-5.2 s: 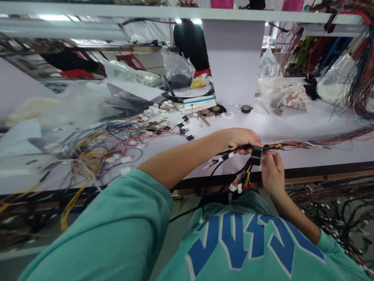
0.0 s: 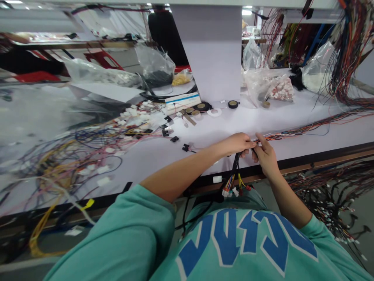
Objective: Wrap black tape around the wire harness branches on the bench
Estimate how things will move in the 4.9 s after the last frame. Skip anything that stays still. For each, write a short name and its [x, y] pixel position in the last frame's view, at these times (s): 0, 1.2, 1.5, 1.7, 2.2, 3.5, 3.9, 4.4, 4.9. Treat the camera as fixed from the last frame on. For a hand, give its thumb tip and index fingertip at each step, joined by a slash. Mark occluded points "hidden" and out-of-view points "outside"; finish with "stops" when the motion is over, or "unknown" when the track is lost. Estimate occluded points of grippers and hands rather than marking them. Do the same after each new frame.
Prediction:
black tape roll: [255, 149] [253, 132] [253, 132] [254, 130] [255, 131] [261, 129] [263, 132] [271, 144] [268, 129]
branched multicolored wire harness: [254, 141] [259, 139] [260, 139] [261, 138] [261, 136] [264, 138] [263, 139] [265, 139] [271, 140]
left hand: [256, 145]/[250, 150] [257, 145]/[258, 146] [260, 143]/[260, 144] [260, 142]/[264, 141] [257, 145]/[261, 138] [266, 139]/[265, 140] [264, 146]/[264, 145] [265, 147]/[268, 142] [273, 139]/[273, 144]
right hand: [253, 145]/[253, 134] [257, 139]/[256, 135] [265, 144]/[261, 136] [261, 140]/[259, 134] [252, 137]/[256, 125] [264, 140]/[263, 134] [258, 129]/[259, 119] [273, 149]/[274, 144] [273, 137]/[279, 141]

